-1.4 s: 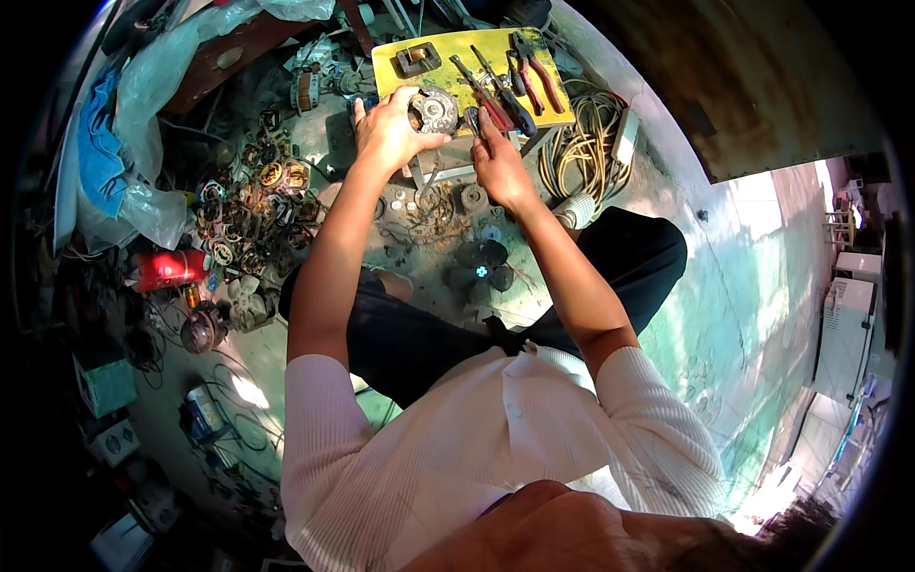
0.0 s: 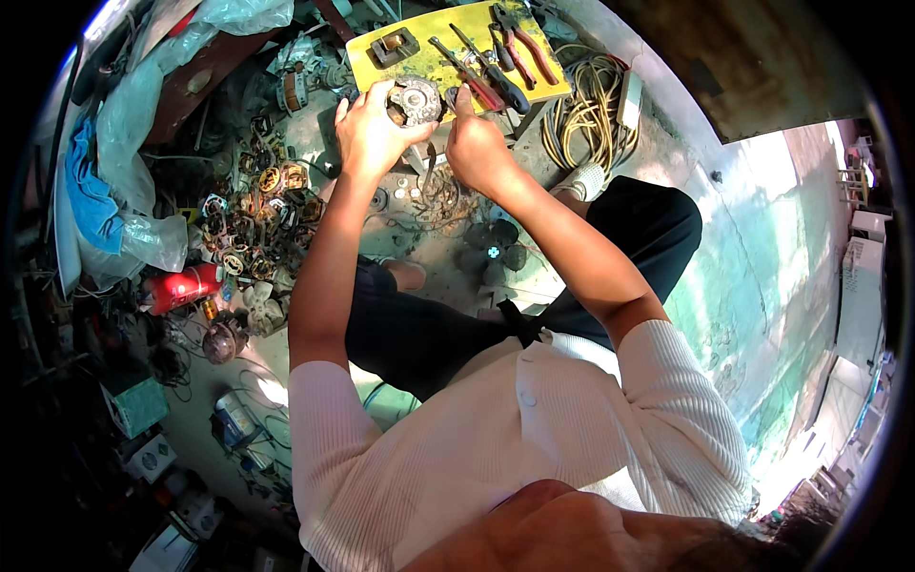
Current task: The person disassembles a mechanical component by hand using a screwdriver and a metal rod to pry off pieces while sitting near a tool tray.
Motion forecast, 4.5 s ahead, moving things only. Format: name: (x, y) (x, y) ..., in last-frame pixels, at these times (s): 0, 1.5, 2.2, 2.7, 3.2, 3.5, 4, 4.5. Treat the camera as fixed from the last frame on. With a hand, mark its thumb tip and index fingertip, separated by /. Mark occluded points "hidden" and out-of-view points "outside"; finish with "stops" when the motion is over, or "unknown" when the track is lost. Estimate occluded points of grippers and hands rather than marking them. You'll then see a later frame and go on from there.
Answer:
left hand: (431, 127)/(391, 85) (432, 125)/(390, 85) (429, 125)/(390, 83) (410, 128)/(396, 74) (415, 127)/(399, 72) (409, 128)/(395, 72) (408, 128)/(399, 70) (384, 127)/(410, 62)
right hand: (453, 131)/(470, 90) (454, 124)/(466, 80) (462, 129)/(464, 80) (489, 128)/(440, 92) (433, 133)/(466, 94) (476, 130)/(444, 93) (436, 141)/(456, 90) (476, 125)/(428, 102)

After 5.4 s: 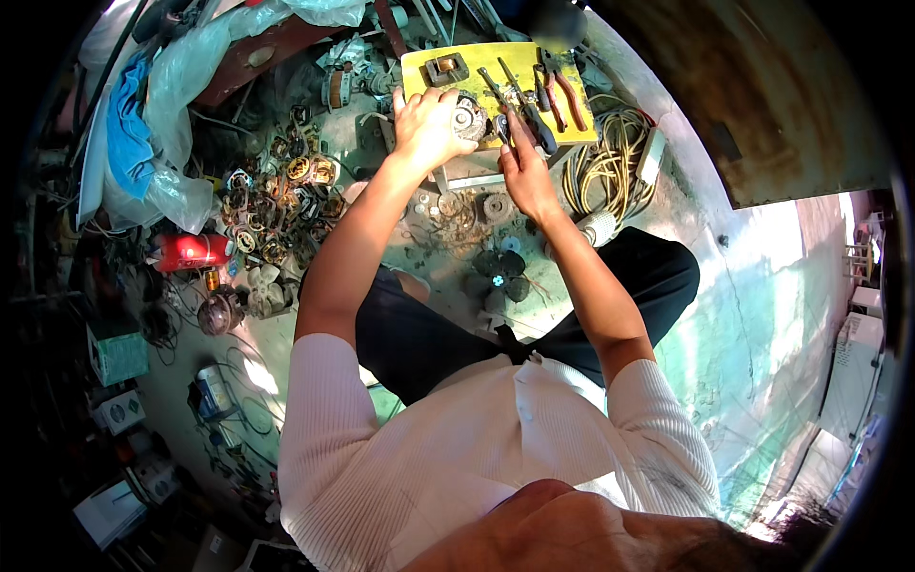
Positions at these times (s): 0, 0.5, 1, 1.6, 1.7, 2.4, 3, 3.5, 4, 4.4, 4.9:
right hand: (504, 146)/(511, 111) (498, 138)/(511, 108) (500, 132)/(508, 107) (512, 138)/(511, 105) (510, 137)/(510, 105) (511, 149)/(496, 111) (485, 136)/(511, 106) (489, 142)/(509, 106) (494, 143)/(506, 105) (501, 145)/(504, 107) (503, 146)/(502, 104)

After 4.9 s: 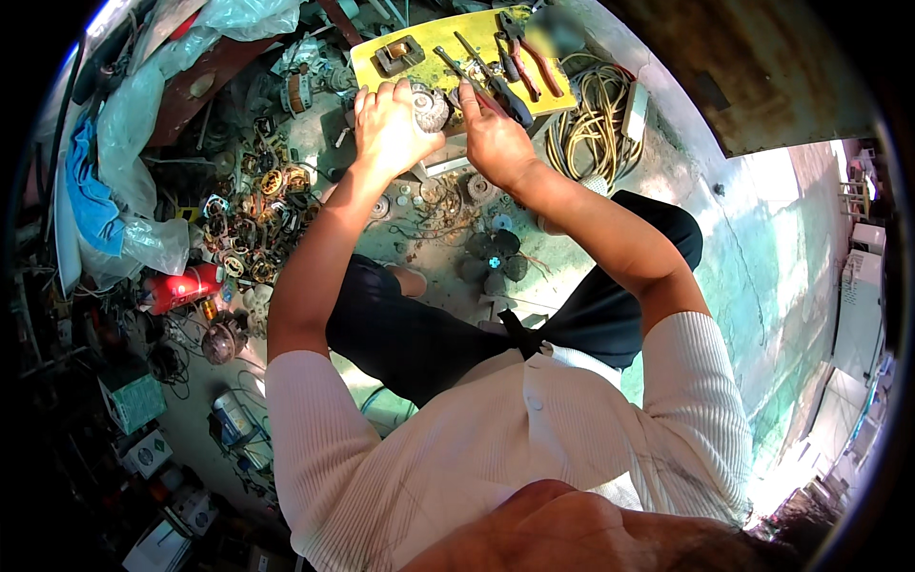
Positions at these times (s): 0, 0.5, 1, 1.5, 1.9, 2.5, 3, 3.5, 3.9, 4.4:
black-handled metal wrench: (463, 112) (464, 115) (452, 121) (457, 122) (452, 122) (451, 133) (485, 114) (480, 117) stops
left hand: (435, 132)/(403, 82) (418, 139)/(411, 77) (423, 137)/(397, 79) (409, 138)/(412, 73) (429, 136)/(398, 80) (396, 108)/(443, 78) (446, 135)/(385, 65) (443, 137)/(401, 82) (442, 137)/(400, 75) (450, 118)/(397, 69)
right hand: (476, 128)/(468, 83) (482, 127)/(449, 91) (441, 141)/(474, 93) (479, 141)/(440, 102) (441, 132)/(467, 92) (469, 147)/(415, 123) (485, 120)/(488, 91) (478, 119)/(481, 87) (470, 120)/(480, 87) (468, 103)/(471, 83)

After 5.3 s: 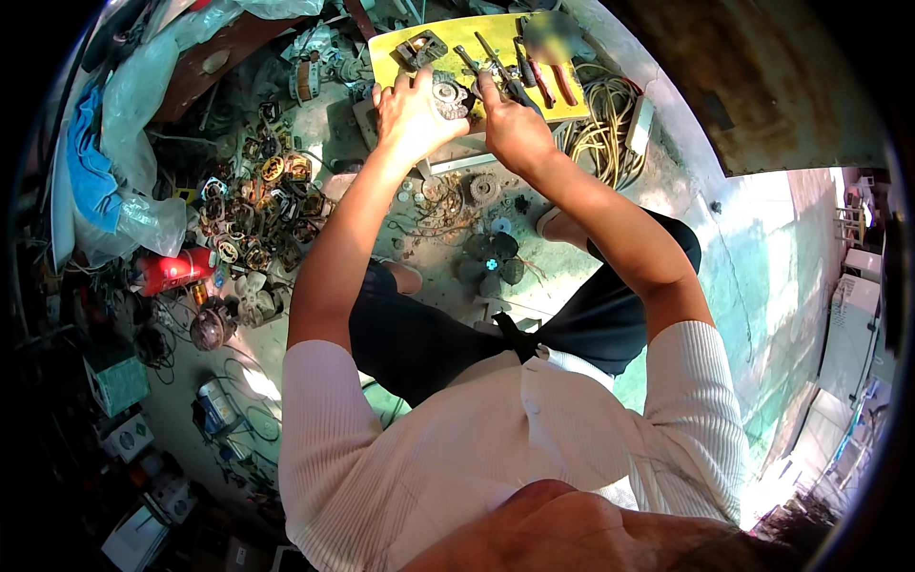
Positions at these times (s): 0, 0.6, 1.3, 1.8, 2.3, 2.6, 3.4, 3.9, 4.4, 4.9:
round metal motor housing: (448, 97) (438, 94) (441, 100) (441, 99) (434, 102) (432, 93) (426, 100) (435, 97) (437, 91) (421, 81)
black-handled metal wrench: (488, 109) (482, 106) (485, 110) (476, 126) (475, 114) (475, 114) (461, 127) (491, 109) (480, 97) (477, 104)
left hand: (463, 124)/(426, 64) (445, 122)/(429, 60) (452, 131)/(427, 67) (455, 127)/(420, 68) (446, 134)/(423, 72) (428, 127)/(438, 66) (394, 127)/(447, 66) (449, 137)/(394, 54) (454, 111)/(405, 65) (428, 117)/(411, 61)
right hand: (498, 121)/(489, 75) (491, 116)/(471, 73) (496, 123)/(480, 78) (467, 119)/(488, 77) (482, 121)/(477, 83) (485, 124)/(460, 82) (482, 138)/(441, 104) (486, 114)/(496, 81) (480, 105)/(486, 69) (462, 93)/(459, 63)

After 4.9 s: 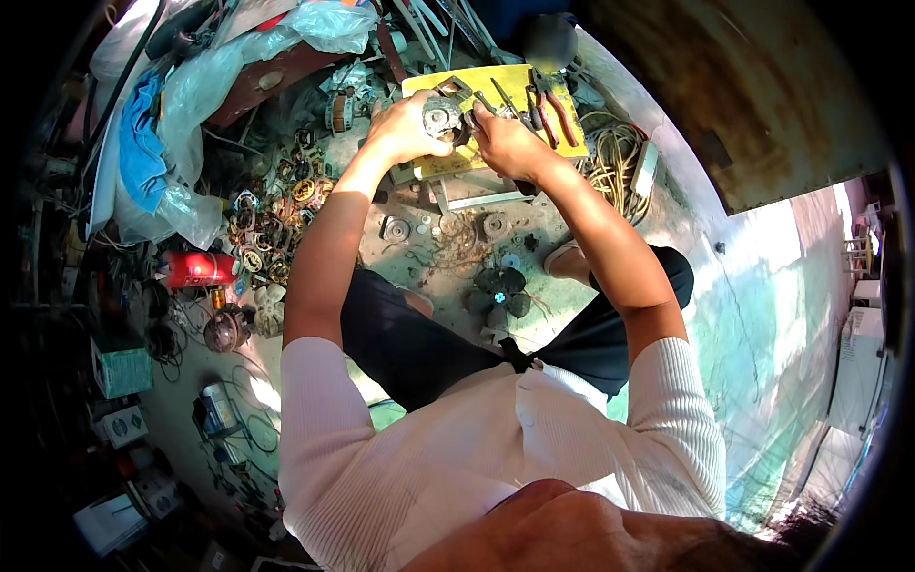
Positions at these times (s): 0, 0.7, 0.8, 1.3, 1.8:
round metal motor housing: (443, 119) (463, 138) stops
black-handled metal wrench: (489, 142) (486, 161) (486, 159) (491, 160) (489, 166)
left hand: (447, 150)/(436, 102) (458, 165)/(462, 108) (459, 162)/(459, 110) (458, 165)/(456, 113) (452, 167)/(467, 116)
right hand: (477, 131)/(476, 105) (486, 169)/(496, 137) (486, 164)/(494, 137) (496, 165)/(493, 129) (504, 170)/(472, 140)

